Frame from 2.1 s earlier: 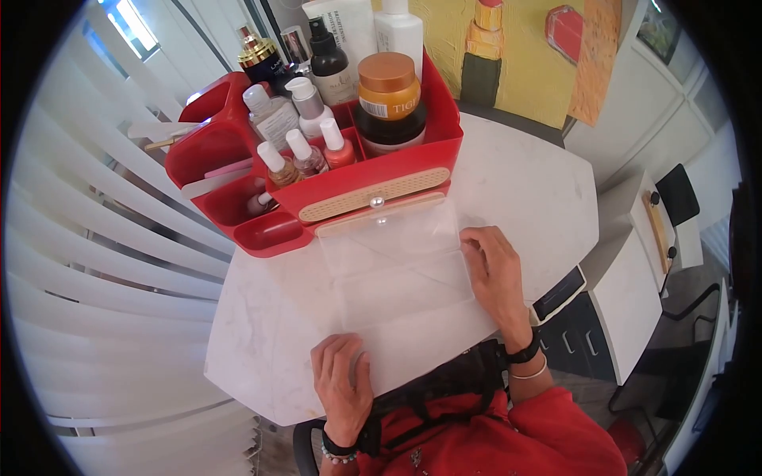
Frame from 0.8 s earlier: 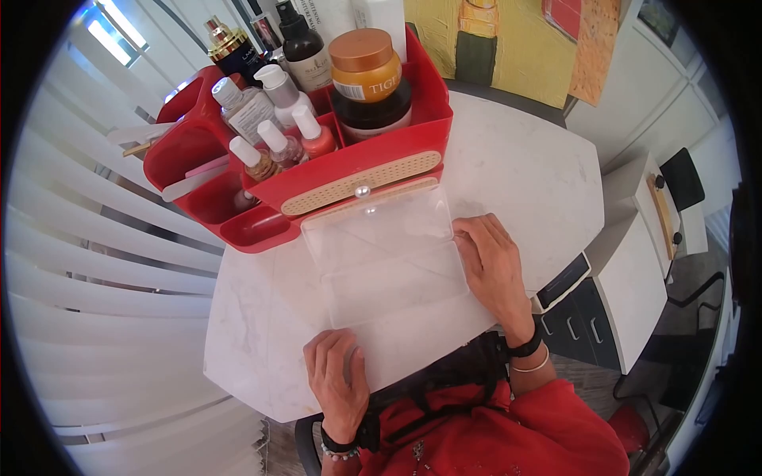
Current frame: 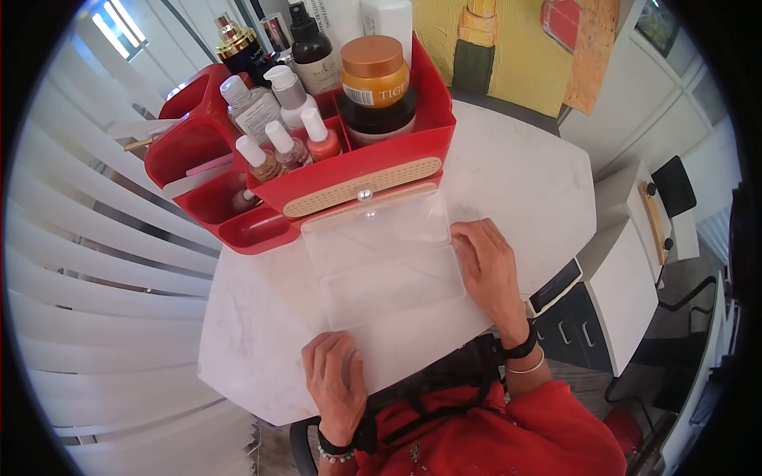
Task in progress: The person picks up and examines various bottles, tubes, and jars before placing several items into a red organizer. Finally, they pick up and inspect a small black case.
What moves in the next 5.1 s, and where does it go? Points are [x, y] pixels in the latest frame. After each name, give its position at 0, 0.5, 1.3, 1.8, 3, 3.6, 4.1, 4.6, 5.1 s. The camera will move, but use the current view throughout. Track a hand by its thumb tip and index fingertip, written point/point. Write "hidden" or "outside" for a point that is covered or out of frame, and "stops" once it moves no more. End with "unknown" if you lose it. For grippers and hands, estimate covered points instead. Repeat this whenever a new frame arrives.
right hand: [460, 243]/[459, 234] [471, 238]/[468, 227] [458, 244]/[458, 232] [456, 243]/[453, 218] [444, 271]/[457, 270] [442, 269]/[453, 268] [442, 265]/[453, 265] stops

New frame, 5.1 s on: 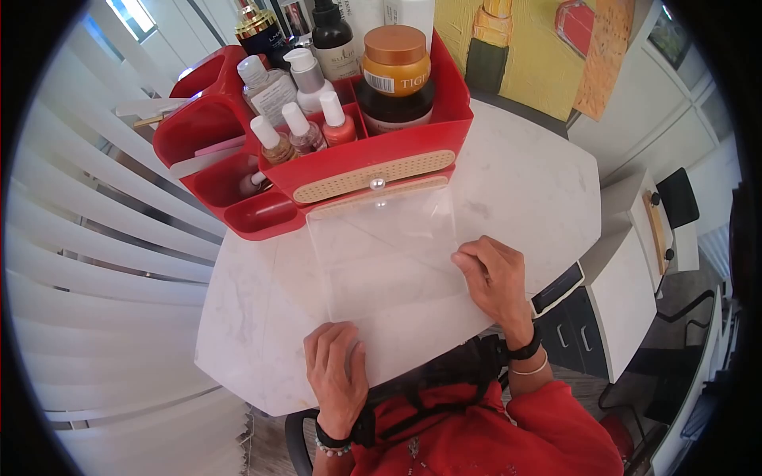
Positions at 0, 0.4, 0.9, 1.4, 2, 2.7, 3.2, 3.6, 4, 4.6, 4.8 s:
clear plastic box: [388, 251] [388, 251] [388, 250] [386, 250] [387, 251] [387, 252] [367, 256] stops
coral nail polish bottle: [338, 125] [338, 125] [338, 125] [338, 125] [338, 125] [338, 125] [338, 125] [330, 113] [339, 183] [354, 307] [359, 311]
right hand: [454, 256]/[464, 255] [456, 256]/[465, 255] [466, 242]/[476, 241] [454, 262]/[467, 248] [454, 283]/[458, 248] [451, 282]/[466, 246] [371, 116]/[363, 78] [318, 108]/[304, 87] [336, 169]/[321, 144] [370, 309]/[363, 290] [377, 311]/[363, 283]

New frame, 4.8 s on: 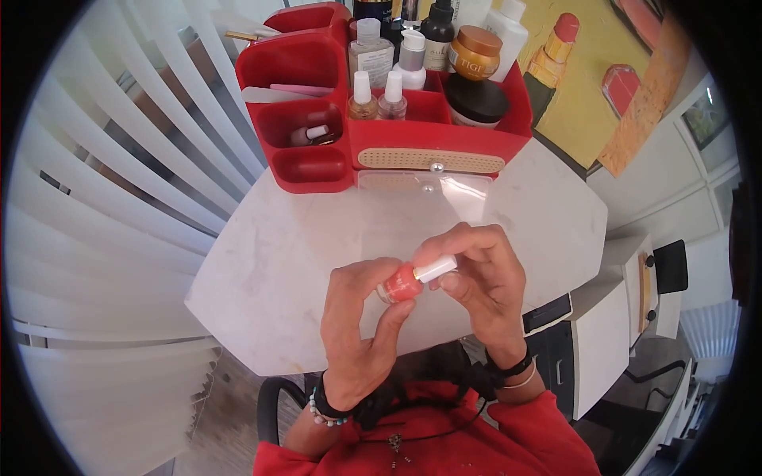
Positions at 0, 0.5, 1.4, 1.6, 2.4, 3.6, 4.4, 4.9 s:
coral nail polish bottle: [410, 280] [305, 260] [270, 234] stops
clear nail polish bottle: [392, 101] [392, 101] [427, 101] [407, 215] [341, 293] [250, 261] stops
yellow nail polish bottle: [362, 101] [362, 101] [362, 101] [362, 101] [362, 101] [396, 176] [361, 274] [315, 267]
left hand: [405, 301]/[393, 266] [310, 279]/[294, 246] [263, 259]/[228, 234] [289, 280]/[250, 244] [340, 307]/[323, 278] [242, 291]/[218, 271] [349, 301]/[328, 266] [314, 314]/[299, 288]
right hand: [442, 276]/[439, 247] [448, 174]/[441, 147] [453, 101]/[463, 83] [437, 200]/[450, 175] [349, 285]/[332, 272] [435, 160]/[434, 136] [370, 266]/[366, 241] [280, 265]/[259, 238]

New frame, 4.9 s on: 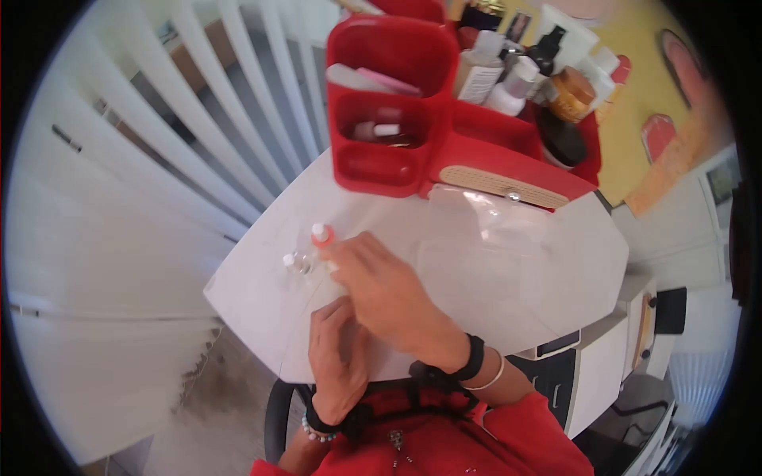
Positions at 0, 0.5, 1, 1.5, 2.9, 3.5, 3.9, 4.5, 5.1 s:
yellow nail polish bottle: [373, 283] [330, 270] stops
amber jar with copper lid: [570, 94] [570, 94] [570, 94] [578, 96] [488, 327] [584, 241] [572, 234] stops
left hand: [365, 330]/[357, 305] [361, 331]/[361, 319] [367, 329]/[367, 321] [364, 333]/[369, 322] [485, 353]/[482, 321] [441, 341]/[442, 318] [441, 340]/[441, 321] [437, 343]/[443, 325] [434, 344]/[443, 328]
right hand: [344, 280]/[327, 250] [455, 217]/[464, 185] [554, 128]/[593, 120] [566, 96]/[603, 91] [518, 353]/[513, 286] [578, 249]/[601, 232] [569, 242]/[586, 224] [579, 154]/[609, 128] [541, 128]/[562, 102]

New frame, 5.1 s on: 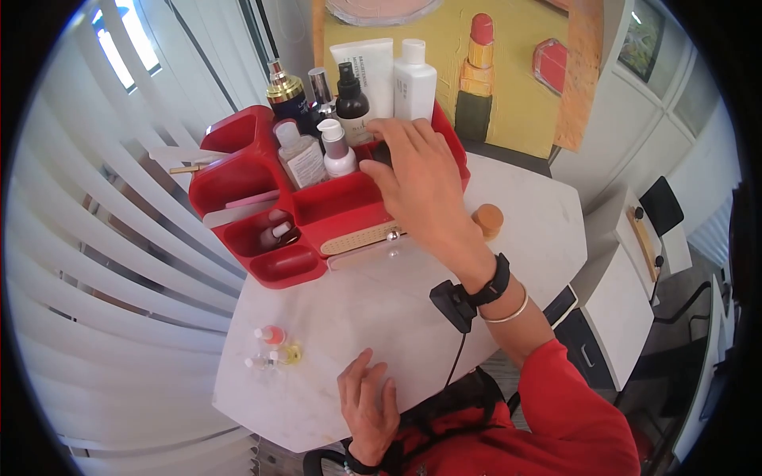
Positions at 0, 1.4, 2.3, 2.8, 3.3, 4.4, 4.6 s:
right hand: [370, 165]/[374, 130] [331, 177]/[330, 148] [334, 171]/[333, 147] [337, 171]/[327, 138] [337, 172]/[329, 135] [341, 177]/[341, 143] [340, 178]/[342, 143]

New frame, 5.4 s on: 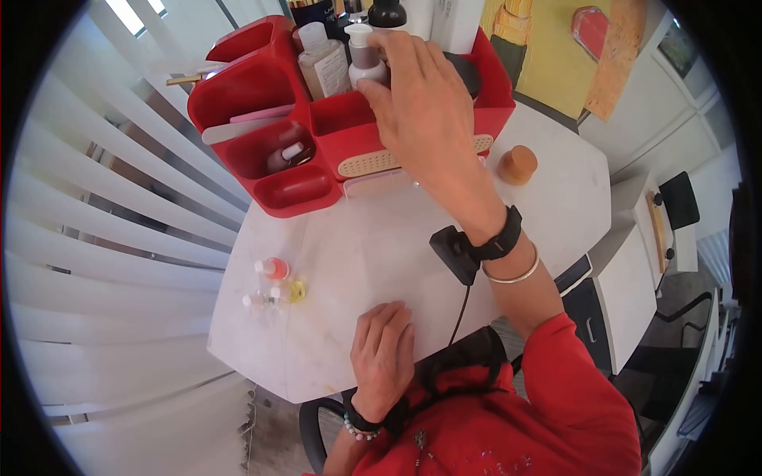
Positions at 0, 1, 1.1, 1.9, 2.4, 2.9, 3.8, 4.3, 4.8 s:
white pump bottle: [366, 58] [366, 58] [366, 58] [364, 55] [410, 43] [512, 107] [496, 152] [489, 157] [477, 170]
right hand: [368, 81]/[376, 43] [366, 82]/[371, 44] [369, 81]/[377, 46] [360, 60]/[384, 17] [417, 41]/outside [533, 111]/[569, 72] [507, 152]/[525, 120] [492, 158]/[511, 126] [477, 170]/[495, 135]

